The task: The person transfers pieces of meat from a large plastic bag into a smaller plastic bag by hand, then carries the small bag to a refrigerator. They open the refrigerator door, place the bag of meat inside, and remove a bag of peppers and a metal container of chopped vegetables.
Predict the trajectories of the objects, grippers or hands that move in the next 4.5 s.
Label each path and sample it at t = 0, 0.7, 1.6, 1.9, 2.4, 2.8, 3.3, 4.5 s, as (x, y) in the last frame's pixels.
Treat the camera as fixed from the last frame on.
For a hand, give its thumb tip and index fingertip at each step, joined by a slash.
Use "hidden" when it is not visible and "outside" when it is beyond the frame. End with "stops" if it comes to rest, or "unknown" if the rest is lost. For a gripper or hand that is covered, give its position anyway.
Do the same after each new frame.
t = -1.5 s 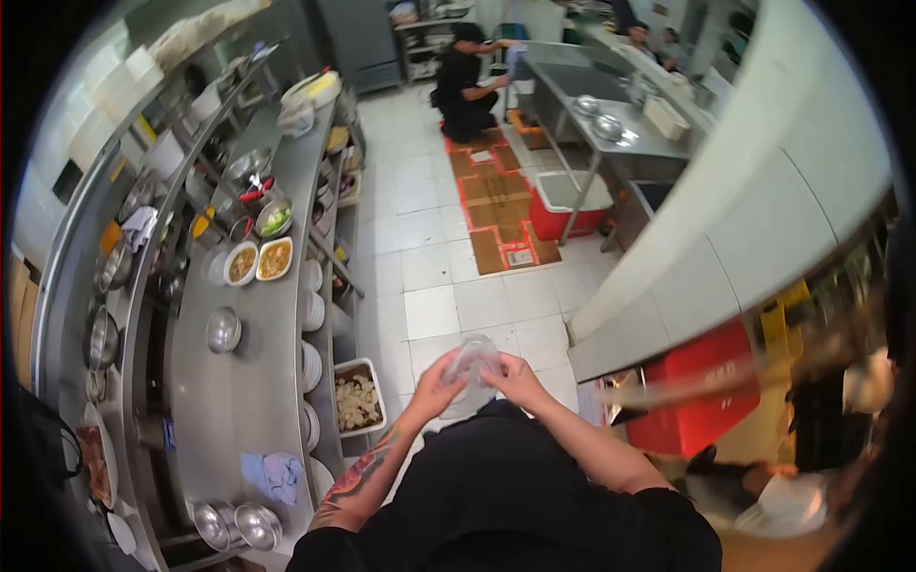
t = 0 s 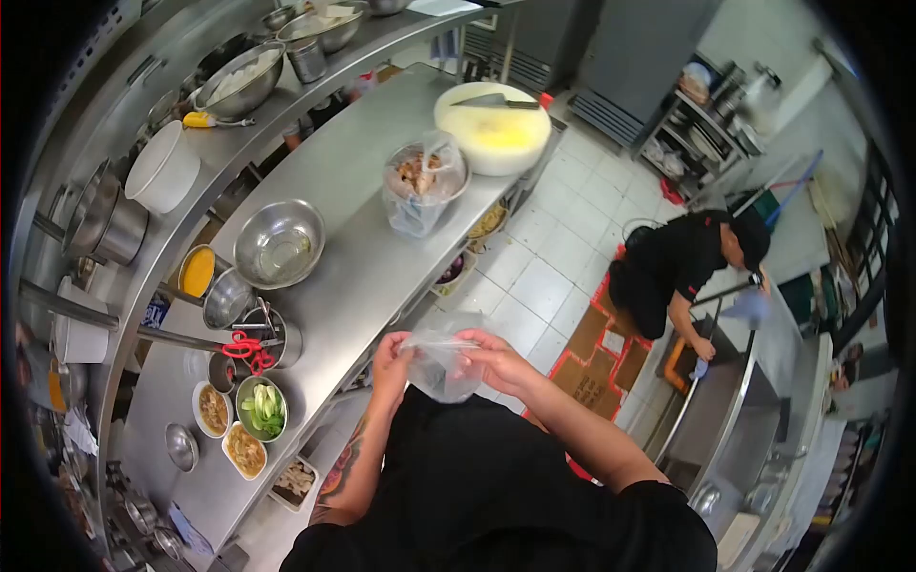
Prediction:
small clear plastic bag: (444, 360) (398, 236) (367, 230) (372, 232) (376, 234) (371, 237) (370, 235) (375, 227)
pale strip of meat: hidden hidden hidden hidden hidden (389, 208) (375, 243) (377, 236)
left hand: (411, 345)/(412, 332) (367, 248)/(362, 243) (366, 258)/(354, 252) (361, 254)/(355, 247) (366, 254)/(359, 247) (364, 255)/(355, 247) (368, 257)/(354, 245) (372, 251)/(358, 237)
right hand: (466, 352)/(454, 336) (421, 196)/(404, 189) (376, 198)/(368, 194) (441, 164)/(437, 159) (430, 179)/(425, 173) (388, 189)/(385, 179) (376, 211)/(373, 212) (401, 171)/(391, 153)

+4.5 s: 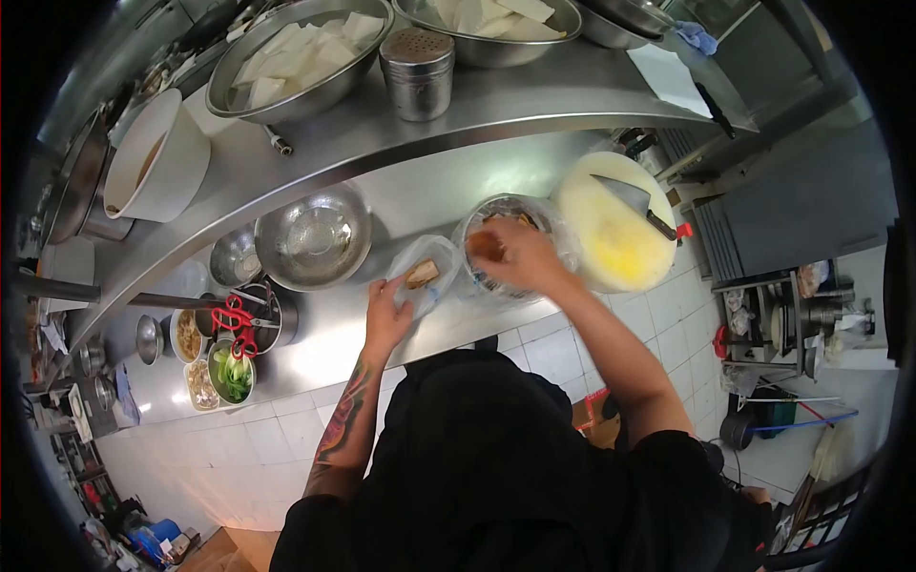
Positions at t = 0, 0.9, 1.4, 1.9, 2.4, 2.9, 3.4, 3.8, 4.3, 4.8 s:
golden square piece of meat: (484, 246) (420, 286) (435, 284) stops
browned piece of meat: hidden hidden hidden hidden hidden hidden (513, 253) (421, 286) stops
left hand: (406, 300)/(400, 275) (404, 303)/(403, 268) (426, 304)/(408, 265) (422, 306)/(407, 270) (415, 305)/(401, 269) (416, 304)/(403, 273) (414, 304)/(401, 276) (410, 306)/(395, 276) stops
right hand: (482, 260)/(485, 227) (428, 285)/(425, 275) (497, 250)/(494, 243) (492, 270)/(491, 258) (509, 270)/(509, 263) (508, 262)/(511, 249) (514, 248)/(517, 237) (423, 285)/(424, 270) (498, 257)/(498, 251) (488, 250)/(492, 239)

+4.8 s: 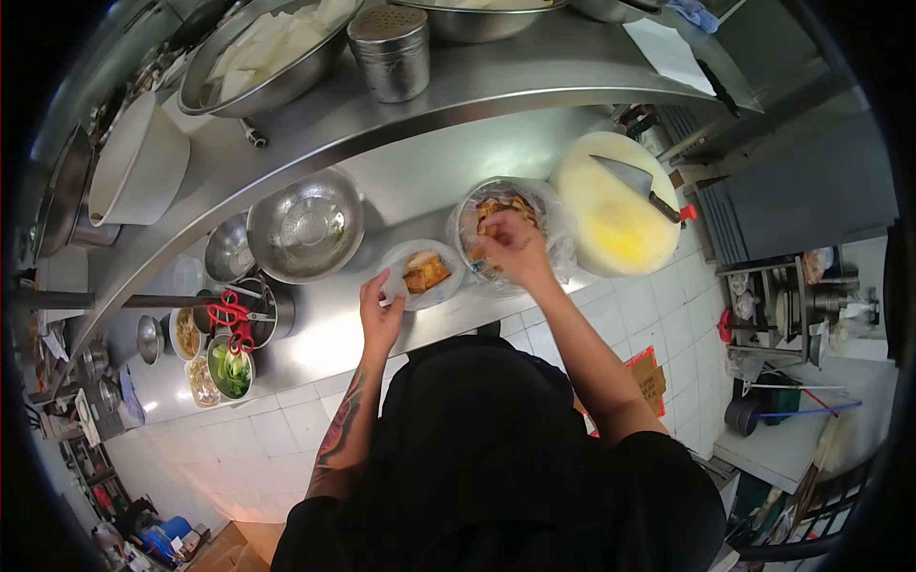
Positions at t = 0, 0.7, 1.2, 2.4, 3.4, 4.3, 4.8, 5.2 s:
browned strip of meat: (479, 249) (415, 280) (415, 280) (415, 280) (415, 280) hidden hidden hidden
small roasted meat piece: hidden hidden hidden hidden (492, 216) (397, 275) (403, 270) (408, 267)
left hand: (400, 293)/(389, 268) (405, 297)/(393, 268) (403, 293)/(393, 264) (406, 297)/(396, 268) (409, 300)/(397, 270) (399, 296)/(386, 266) (427, 288)/(436, 270) (504, 314)/(522, 297)
right hand: (483, 235)/(487, 224) (526, 207)/(520, 195) (524, 214)/(519, 201) (517, 221)/(516, 209) (493, 219)/(494, 204) (410, 280)/(401, 268) (545, 260)/(537, 257) (540, 270)/(532, 261)

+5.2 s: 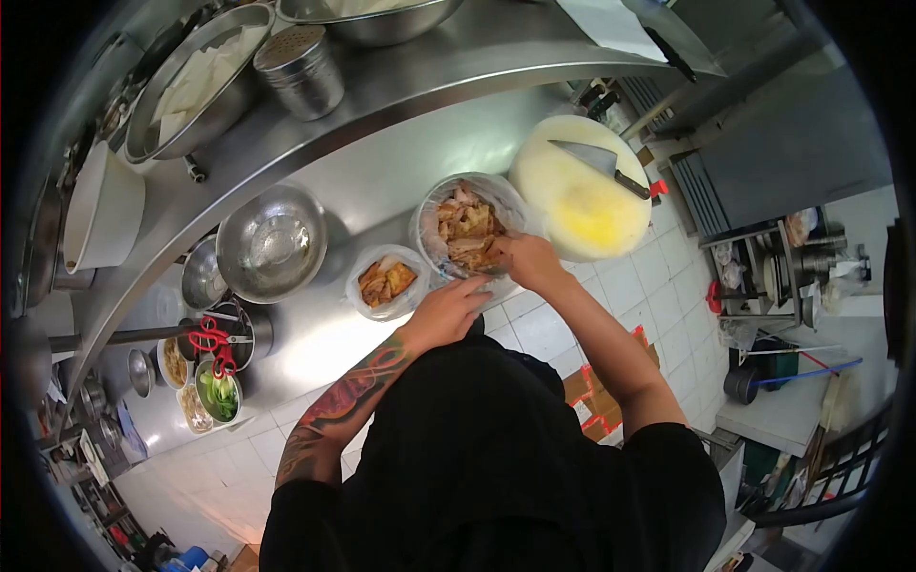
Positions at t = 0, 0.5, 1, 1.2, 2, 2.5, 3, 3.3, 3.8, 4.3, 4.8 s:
small clear plastic bag: (388, 282) (388, 282) (388, 282) (388, 282) (388, 282) (388, 282) (391, 271) (389, 268) stops
broad pale slice of meat: hidden hidden hidden (479, 233) (456, 250) (383, 284) stops
left hand: (473, 312)/(490, 292) (461, 318)/(478, 297) (456, 313)/(467, 294) (455, 307)/(467, 291) (370, 295)/(364, 273) (357, 294)/(342, 272) (365, 284)/(350, 260) (359, 288)/(343, 265) (367, 285)/(356, 259) (366, 290)/(359, 267) (353, 297)/(344, 274)
right hand: (507, 263)/(498, 255) (487, 247)/(494, 224) (504, 219)/(504, 207) (488, 232)/(487, 216) (466, 243)/(457, 233) (476, 209)/(468, 201) (477, 226)/(466, 214) (495, 209)/(493, 202) (476, 262)/(471, 242) (475, 246)/(474, 231) (499, 250)/(493, 229)

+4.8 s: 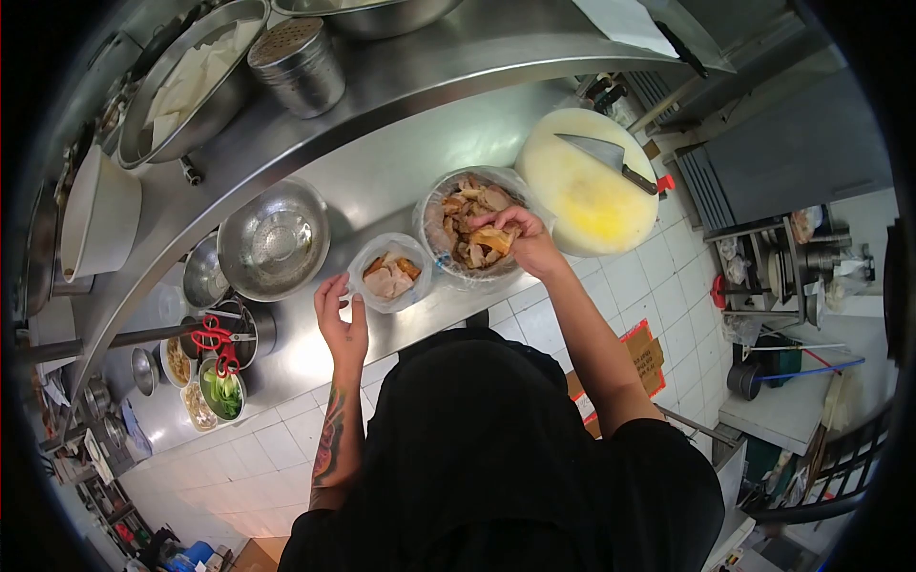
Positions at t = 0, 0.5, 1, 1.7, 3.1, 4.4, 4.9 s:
golden-skinned slice of meat: (491, 239) (485, 251) (485, 251) (443, 244) hidden hidden (384, 272)
golden-brown chunk of meat: hidden hidden hidden hidden hidden (451, 206) (463, 234)
right hand: (505, 247)/(499, 225) (511, 237)/(502, 227) (505, 225)/(502, 219) (447, 254)/(443, 225) (468, 244)/(457, 237) (450, 217)/(452, 208) (490, 223)/(485, 209)

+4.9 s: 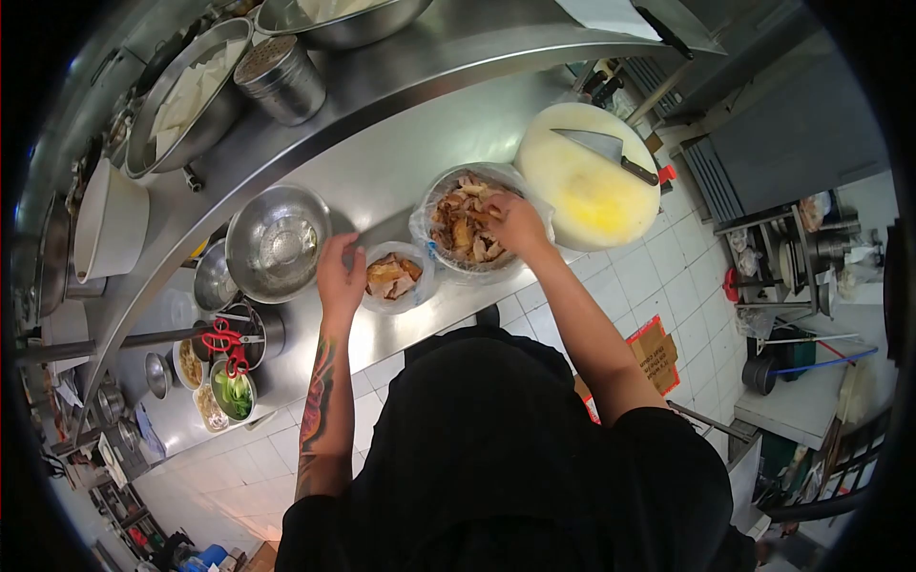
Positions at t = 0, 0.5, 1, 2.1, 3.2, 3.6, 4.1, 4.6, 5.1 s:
small clear plastic bag: (394, 277) (394, 277) (392, 279) (414, 273) stops
golden-brown chunk of meat: (462, 232) (457, 238) (448, 236) hidden hidden hidden (403, 273) stops
left hand: (360, 246)/(357, 233) (344, 286)/(338, 271) (362, 281)/(350, 268) (428, 220)/(422, 206) (445, 188)/(437, 180) (453, 165)/(457, 176) (455, 206)/(450, 185) (437, 181)/(438, 181) (429, 218)/(422, 211)
right hand: (489, 220)/(483, 207) (476, 239)/(457, 229) (455, 238)/(448, 223) (458, 220)/(447, 213) (529, 161)/(527, 165) (536, 184)/(539, 158) (529, 176)/(520, 164) (512, 215)/(501, 202) (492, 253)/(480, 247)

